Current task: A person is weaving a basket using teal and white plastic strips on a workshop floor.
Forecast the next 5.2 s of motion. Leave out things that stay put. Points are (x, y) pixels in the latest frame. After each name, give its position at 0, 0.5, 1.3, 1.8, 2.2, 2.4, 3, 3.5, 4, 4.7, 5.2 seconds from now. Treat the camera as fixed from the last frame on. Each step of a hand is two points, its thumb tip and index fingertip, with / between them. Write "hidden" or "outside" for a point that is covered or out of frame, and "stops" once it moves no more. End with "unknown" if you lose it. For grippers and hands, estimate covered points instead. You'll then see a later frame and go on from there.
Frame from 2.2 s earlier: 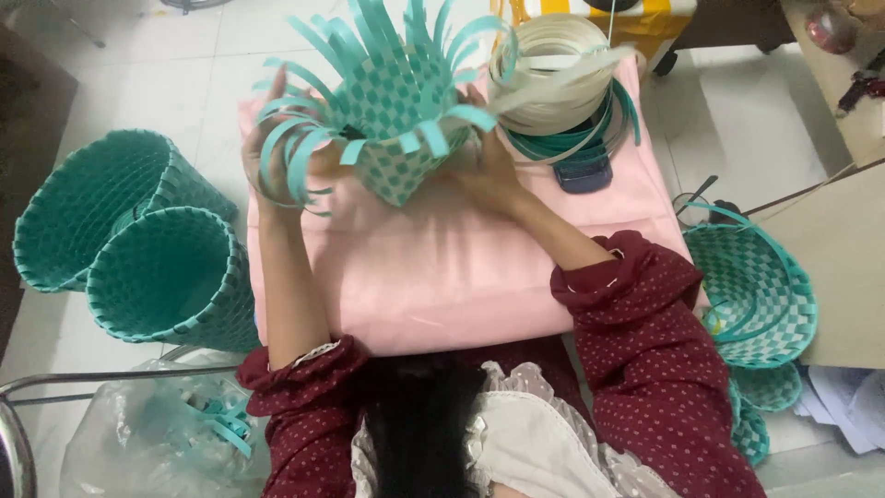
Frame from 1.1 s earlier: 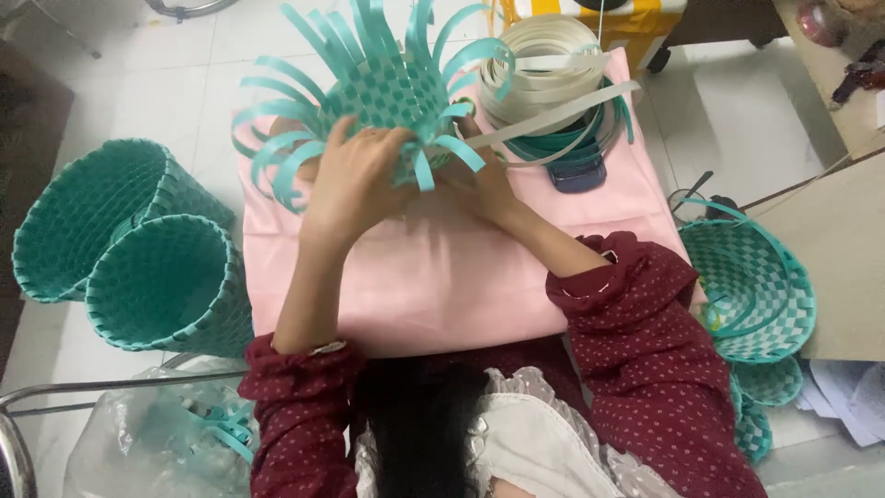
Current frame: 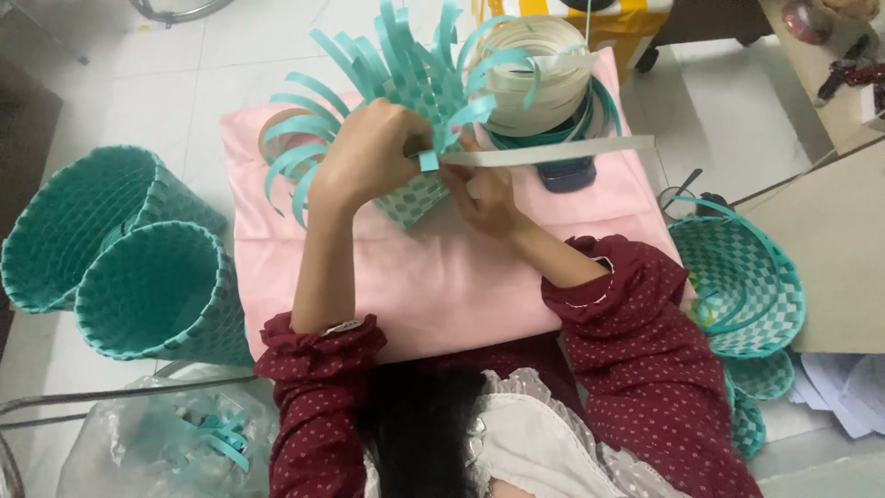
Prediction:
unfinished teal and white woven basket: (412, 149) (415, 150) (408, 152) (408, 153) (403, 157) (404, 171) stops
white plastic strip: (546, 152) (558, 139) (527, 95) (538, 84) (537, 106) (540, 150) (560, 182) (559, 175) (559, 169) (572, 90) (520, 89)
left hand: (410, 164)/(416, 159) (431, 163)/(434, 154) (430, 152)/(417, 146) (391, 141)/(431, 128) (407, 143)/(403, 142) (385, 176)/(388, 166) (405, 163)/(408, 162) (417, 178)/(415, 160) (426, 187)/(429, 164) (425, 159)/(420, 151) (431, 182)/(436, 152)
right hand: (444, 168)/(454, 124) (444, 178)/(439, 152) (457, 170)/(455, 151) (451, 163)/(447, 146) (448, 172)/(456, 138) (439, 187)/(438, 177) (449, 176)/(446, 170) (443, 177)/(443, 153) (447, 183)/(436, 173) (444, 183)/(454, 152) (464, 153)/(465, 141)

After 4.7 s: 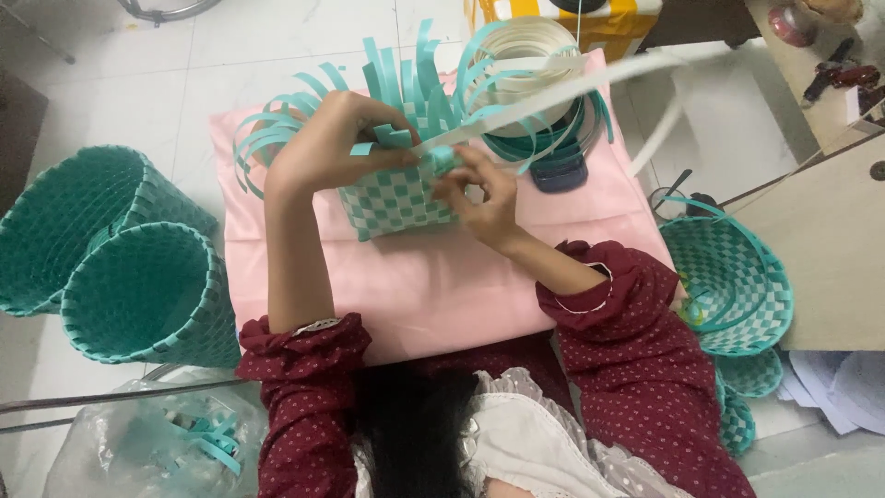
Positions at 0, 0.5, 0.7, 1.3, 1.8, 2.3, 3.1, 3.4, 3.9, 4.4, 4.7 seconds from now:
white plastic strip: (567, 91) (515, 90) (540, 96) (569, 153) (534, 83) (517, 100) (530, 104) (530, 102) (530, 109) (531, 99) (536, 110)
left hand: (421, 159)/(416, 152) (427, 182)/(431, 152) (426, 152)/(418, 155) (420, 125)/(367, 145) (413, 110)/(371, 139) (417, 113)/(387, 140) (422, 120)/(393, 146) (422, 119)/(383, 146) (412, 122)/(415, 122) (422, 120)/(439, 129) (429, 129)/(451, 127)
right hand: (440, 183)/(449, 152) (460, 153)/(460, 141) (460, 144)/(464, 131) (450, 147)/(458, 154) (423, 173)/(435, 136) (433, 166)/(436, 148) (439, 163)/(442, 161) (439, 164)/(448, 157) (434, 173)/(433, 130) (429, 173)/(432, 137) (430, 181)/(436, 121)

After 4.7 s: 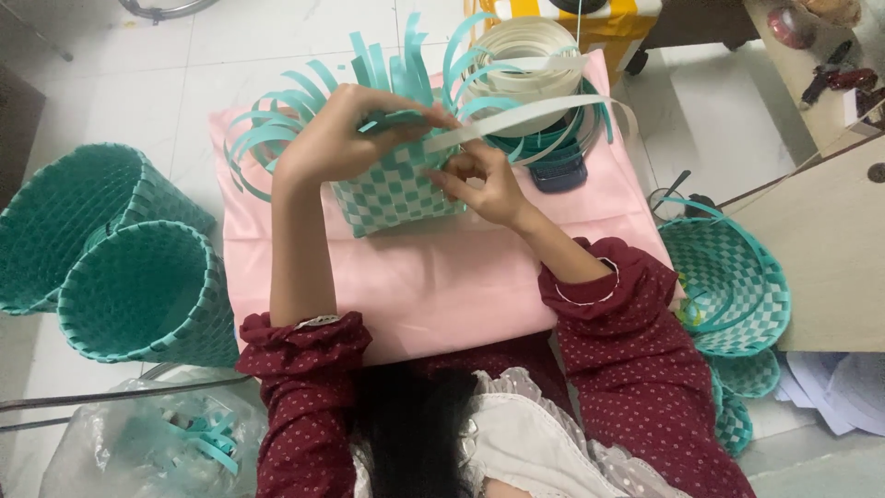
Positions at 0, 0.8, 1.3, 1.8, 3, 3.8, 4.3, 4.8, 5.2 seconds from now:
unfinished teal and white woven basket: (396, 166) (392, 166) (401, 169) (400, 174) (395, 202) (408, 206) (408, 210) (407, 210) (399, 210)
white plastic strip: (536, 109) (541, 97) (544, 108) (562, 162) (551, 132) (560, 144) (559, 163) stops
left hand: (430, 128)/(452, 126) (417, 112)/(394, 127) (433, 149)/(431, 139) (426, 121)/(424, 133) (413, 117)/(422, 117) (460, 173)/(443, 140) (459, 146)/(413, 91) (443, 146)/(428, 162) (435, 153)/(404, 173)
right hand: (431, 180)/(437, 120) (443, 166)/(449, 129) (465, 150)/(448, 141) (459, 156)/(450, 150) (432, 181)/(431, 164) (450, 165)/(444, 164) (439, 178)/(446, 158) (436, 177)/(441, 156) (434, 187)/(453, 165)

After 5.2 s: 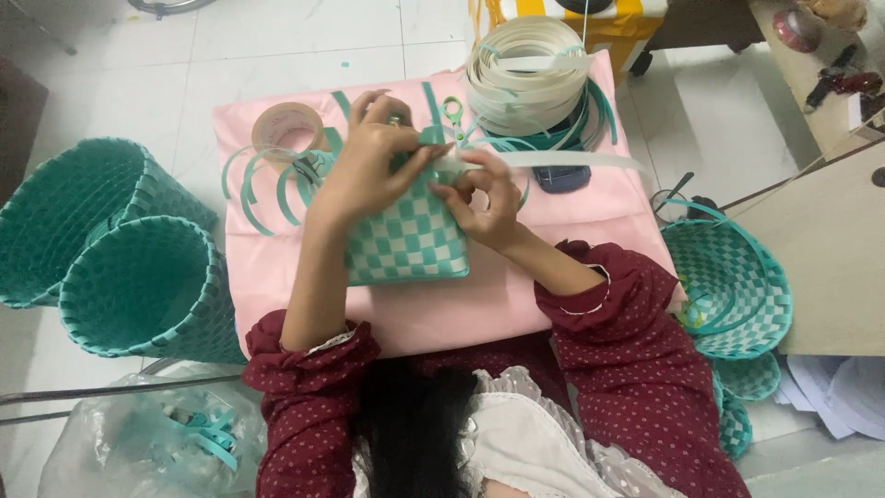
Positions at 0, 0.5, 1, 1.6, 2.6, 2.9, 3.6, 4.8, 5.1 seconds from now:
unfinished teal and white woven basket: (404, 208) (408, 191) (414, 197) (419, 197) (417, 198) (423, 200) (411, 194) (415, 205) (414, 208)
white plastic strip: (564, 159) (566, 120) (567, 129) (563, 153) (582, 119) (591, 119) (513, 93) (583, 164) (569, 205)
left hand: (440, 151)/(409, 171) (415, 136)/(390, 146) (431, 145)/(411, 158) (437, 152)/(423, 160) (458, 167)/(398, 145) (467, 148)/(435, 95) (395, 128)/(400, 135) (436, 150)/(434, 135) (436, 162)/(441, 140)
right hand: (438, 185)/(458, 163) (457, 166)/(500, 128) (450, 175)/(447, 143) (453, 179)/(461, 132) (457, 168)/(459, 148) (465, 165)/(471, 145) (461, 173)/(460, 151) (472, 163)/(476, 134) (465, 161)/(457, 153)

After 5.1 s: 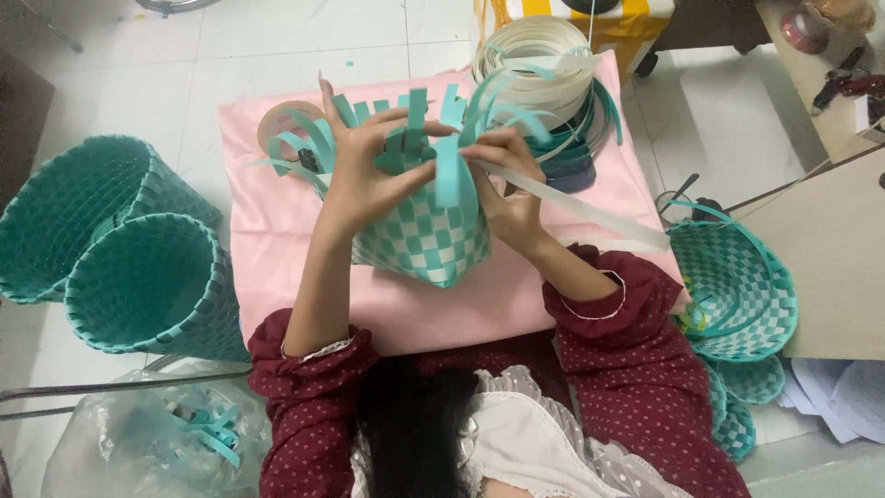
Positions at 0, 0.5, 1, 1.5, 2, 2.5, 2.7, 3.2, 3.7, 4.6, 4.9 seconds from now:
white plastic strip: (574, 206) (575, 182) (568, 173) (561, 250) (533, 257) (573, 77) (565, 118) (594, 191) (588, 201) (545, 150) (537, 171)
left hand: (441, 162)/(447, 140) (432, 158)/(425, 149) (438, 166)/(432, 153) (436, 167)/(427, 153) (421, 144)/(403, 149) (428, 154)/(412, 142) (429, 155)/(414, 146) (455, 192)/(452, 143) (393, 177)/(412, 163) (393, 160)/(390, 144) (390, 159)/(384, 145)
right hand: (471, 161)/(463, 153) (467, 165)/(473, 153) (464, 178)/(477, 175) (464, 198)/(492, 208) (462, 188)/(463, 168) (479, 163)/(471, 142) (478, 169)/(478, 139) (469, 181)/(475, 173) (466, 179)/(456, 176) (460, 180)/(454, 163) (457, 185)/(461, 134)

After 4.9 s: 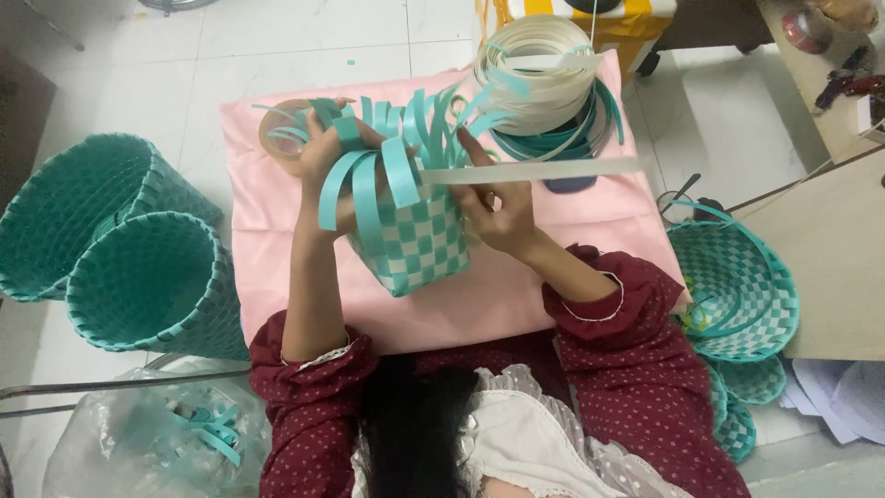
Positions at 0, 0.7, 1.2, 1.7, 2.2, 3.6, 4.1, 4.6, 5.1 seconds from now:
unfinished teal and white woven basket: (408, 213) (408, 212) (407, 211) (406, 211) (413, 219) (422, 208) (406, 206) (368, 207) (373, 193)
white plastic strip: (539, 170) (511, 222) (523, 143) (509, 147) (493, 142) (486, 141) (452, 120) (434, 103) (440, 93)
left hand: (392, 158)/(386, 144) (403, 149)/(393, 138) (400, 151)/(389, 140) (400, 149)/(392, 139) (425, 171)/(413, 162) (399, 205)/(366, 169) (369, 184)/(338, 160) (357, 208)/(337, 197) (389, 135)/(366, 148)
right hand: (459, 184)/(463, 133) (464, 204)/(475, 185) (478, 181)/(474, 138) (489, 181)/(474, 139) (481, 166)/(464, 154) (480, 155)/(477, 167) (446, 169)/(459, 166) (377, 168)/(384, 146) (409, 140)/(396, 128)

